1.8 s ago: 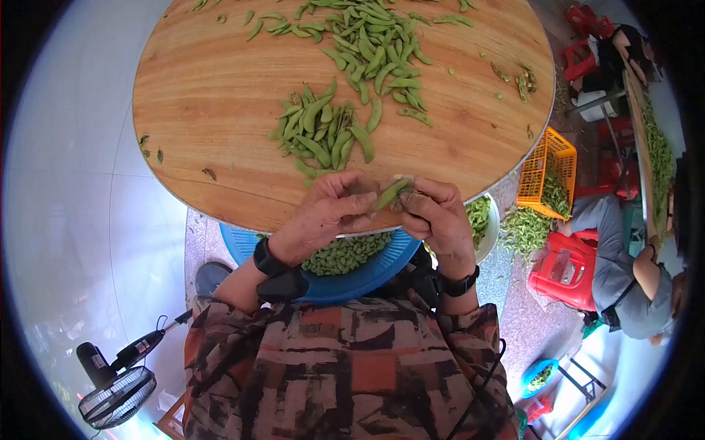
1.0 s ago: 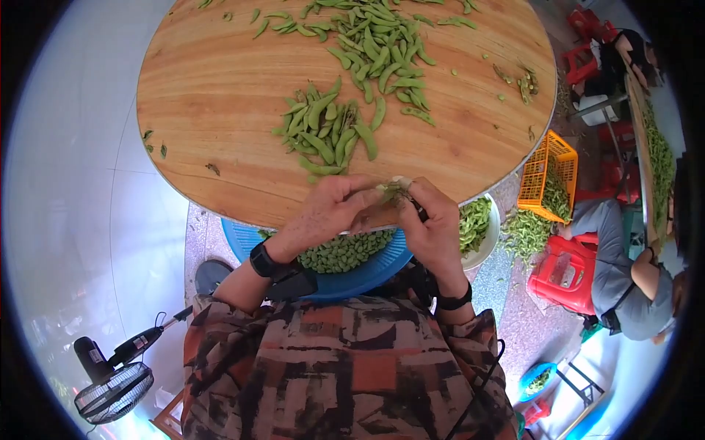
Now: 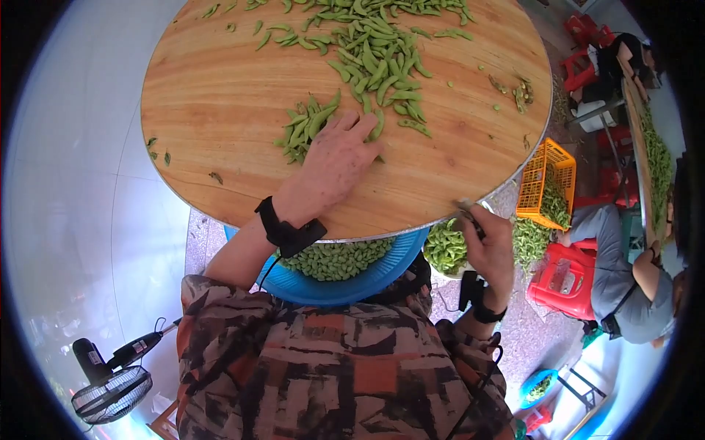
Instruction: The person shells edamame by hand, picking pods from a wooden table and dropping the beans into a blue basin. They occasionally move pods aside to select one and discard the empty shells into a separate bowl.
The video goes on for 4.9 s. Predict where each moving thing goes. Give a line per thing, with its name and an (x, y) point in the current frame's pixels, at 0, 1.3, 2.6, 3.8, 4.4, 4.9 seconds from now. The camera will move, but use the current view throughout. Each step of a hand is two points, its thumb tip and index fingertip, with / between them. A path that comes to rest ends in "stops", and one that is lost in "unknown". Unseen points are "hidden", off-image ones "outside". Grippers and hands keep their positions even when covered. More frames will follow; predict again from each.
small black shelling blade: (475, 223) (413, 203) (434, 219) (408, 197) (415, 210) (397, 221)
green edamame pod: (374, 152) (394, 211) (398, 211) hidden hidden hidden
green edamame pod: hidden hidden hidden (387, 180) (388, 197) (381, 199)
left hand: (359, 156)/(378, 145) (382, 217)/(388, 220) (373, 215)/(396, 213) (364, 183)/(367, 174) (378, 204)/(380, 182) (369, 207)/(374, 183)
right hand: (464, 221)/(460, 203) (411, 206)/(395, 201) (414, 216)/(408, 203) (393, 191)/(383, 193) (394, 207)/(384, 209) (386, 211)/(384, 205)

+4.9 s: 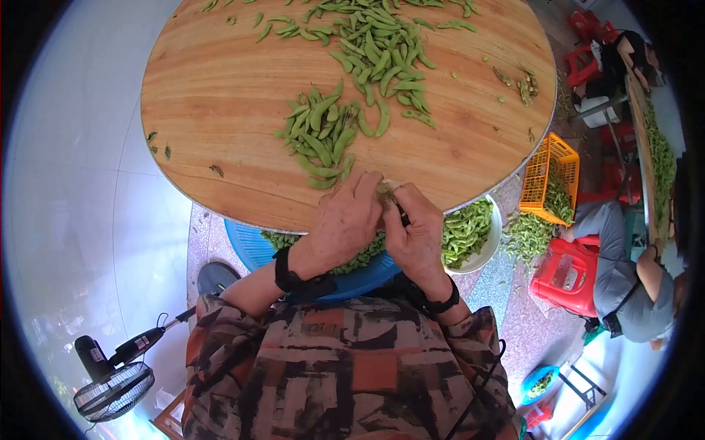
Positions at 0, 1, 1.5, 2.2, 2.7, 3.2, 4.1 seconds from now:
small black shelling blade: (401, 213) (478, 216) (467, 213) (407, 184) (420, 188) (424, 206) (422, 200)
green edamame pod: (384, 190) (439, 215) hidden hidden hidden hidden hidden
green edamame pod: (347, 168) (347, 168) (343, 166) (380, 169) (393, 174) (390, 191) (382, 198)
left hand: (373, 199)/(377, 175) (365, 240)/(388, 224) (350, 176)/(349, 160) (361, 184)/(371, 168) (370, 189)/(378, 170) (380, 199)/(381, 192) (375, 196)/(379, 208)
right hand: (390, 203)/(388, 197) (456, 209)/(456, 194) (454, 203)/(451, 190) (393, 180)/(390, 168) (402, 184)/(395, 178) (403, 205)/(392, 187) (402, 207)/(391, 196)

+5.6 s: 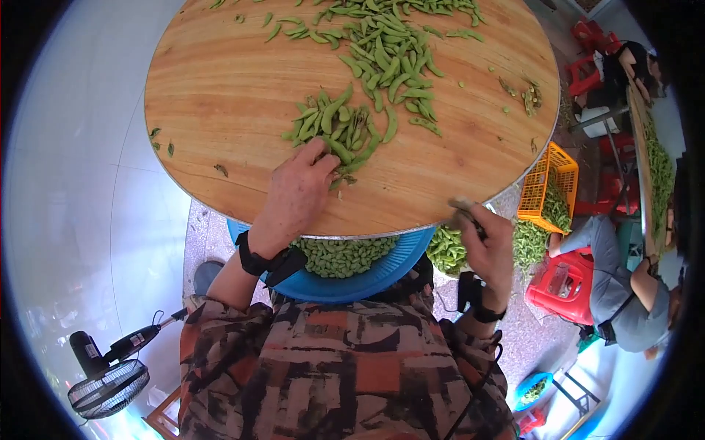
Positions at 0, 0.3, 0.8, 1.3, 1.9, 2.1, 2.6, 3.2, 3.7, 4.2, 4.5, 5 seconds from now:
small black shelling blade: (476, 224) (411, 199) (413, 202) (418, 220) (410, 223) (408, 224) (401, 227) (418, 219) (500, 247) (404, 211) (406, 211) (407, 222)
green edamame pod: (346, 168) (382, 175) (389, 202) (391, 202) (379, 188) (382, 185) (375, 201) (382, 208) hidden hidden hidden hidden
small green edamame pod: (327, 186) (327, 186) (327, 186) (327, 186) (327, 186) (327, 186) (327, 186) (327, 186) (326, 184) (374, 194) (382, 199) (382, 210)
left hand: (330, 173)/(336, 162) (359, 194)/(361, 179) (368, 204)/(371, 201) (380, 203)/(377, 197) (383, 199)/(397, 185) (382, 208)/(390, 189) (362, 203)/(374, 198) (367, 216)/(386, 215) (317, 196)/(324, 185) (363, 204)/(361, 196) (364, 206)/(362, 197) (355, 220)/(366, 200)
right hand: (464, 220)/(458, 200) (393, 193)/(379, 186) (404, 203)/(391, 202) (401, 217)/(399, 208) (388, 208)/(391, 188) (395, 206)/(397, 185) (384, 216)/(380, 206) (394, 216)/(383, 215) (492, 250)/(487, 235) (381, 210)/(368, 205) (389, 207)/(376, 199) (384, 217)/(370, 213)

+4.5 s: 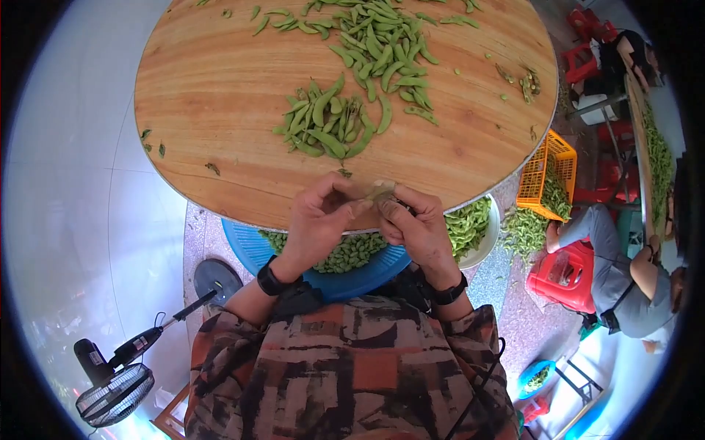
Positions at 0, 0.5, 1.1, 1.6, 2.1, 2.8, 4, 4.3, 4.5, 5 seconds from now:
small black shelling blade: (403, 205) (404, 216) (395, 223) (505, 237) (521, 234) (437, 199) (426, 201) (418, 217) (411, 224) (419, 215)
small green edamame pod: (377, 194) (377, 205) (367, 208) hidden hidden hidden hidden hidden hidden hidden
green edamame pod: hidden hidden hidden hidden (382, 145) (410, 177) (399, 200) (393, 201) (390, 198) (379, 209)
left hand: (360, 200)/(357, 191) (351, 215)/(361, 193) (346, 209)/(364, 190) (328, 196)/(328, 160) (415, 185)/(436, 166) (387, 187)/(389, 178) (381, 201)/(392, 207) (367, 210)/(376, 191) (362, 207)/(378, 187) (370, 202)/(381, 212)
right hand: (385, 200)/(371, 193) (380, 211)/(365, 207) (380, 216)/(374, 205) (497, 237)/(492, 219) (506, 232)/(500, 213) (415, 193)/(405, 176) (413, 204)/(398, 196) (397, 213)/(391, 202) (396, 212)/(391, 196) (398, 219)/(392, 212)

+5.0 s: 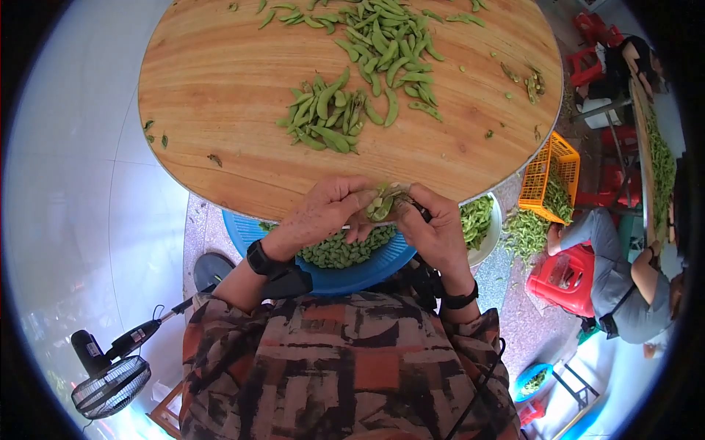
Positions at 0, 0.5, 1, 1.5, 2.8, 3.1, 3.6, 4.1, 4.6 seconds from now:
small black shelling blade: (422, 210) (422, 208) (409, 223) (415, 224) (417, 194) (416, 191) (404, 204) (406, 203) (427, 206)
green edamame pod: (333, 139) (333, 139) (333, 139) (333, 139) (380, 185) (377, 189) (374, 186) (376, 182) (389, 186)
left hand: (373, 195)/(384, 206) (378, 205)/(388, 205) (372, 205)/(394, 204) (369, 218)/(388, 215) (364, 194)/(368, 189) (381, 202)/(379, 199) (365, 182)/(379, 197) (363, 183)/(384, 178) (362, 203)/(381, 189)
right hand: (401, 214)/(394, 206) (399, 198)/(402, 177) (390, 205)/(392, 187) (393, 202)/(396, 184) (395, 190)/(384, 180) (394, 190)/(383, 185) (390, 193)/(386, 179) (392, 191)/(387, 176) (406, 196)/(401, 179)

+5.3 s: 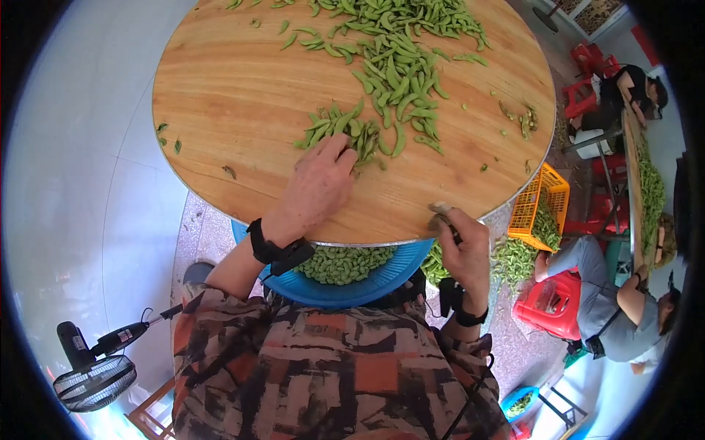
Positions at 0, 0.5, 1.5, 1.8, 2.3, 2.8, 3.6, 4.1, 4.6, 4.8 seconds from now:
small black shelling blade: (453, 231) (414, 209) (413, 215) (416, 216) (416, 226) (441, 231) (427, 222) (447, 220) (455, 227) (451, 227)
green edamame pod: (355, 163) (388, 193) (388, 192) (392, 201) (394, 207) (418, 212) hidden hidden hidden hidden
green edamame pod: hidden hidden (348, 174) (348, 174) (348, 174) (348, 174) (371, 190) (427, 202) stops
left hand: (347, 174)/(354, 157) (375, 201)/(371, 193) (372, 195)/(370, 195) (374, 201)/(371, 205) (377, 217)/(385, 195) (378, 232)/(396, 215) (370, 196)/(373, 189) (418, 212)/(425, 202) (420, 209)/(421, 190) (415, 213)/(418, 189)
right hand: (440, 223)/(436, 207) (394, 204)/(382, 197) (394, 208)/(385, 208) (398, 208)/(389, 210) (396, 223)/(395, 226) (424, 224)/(418, 215) (410, 214)/(402, 200) (430, 205)/(427, 193) (438, 216)/(430, 220) (434, 217)/(425, 216)

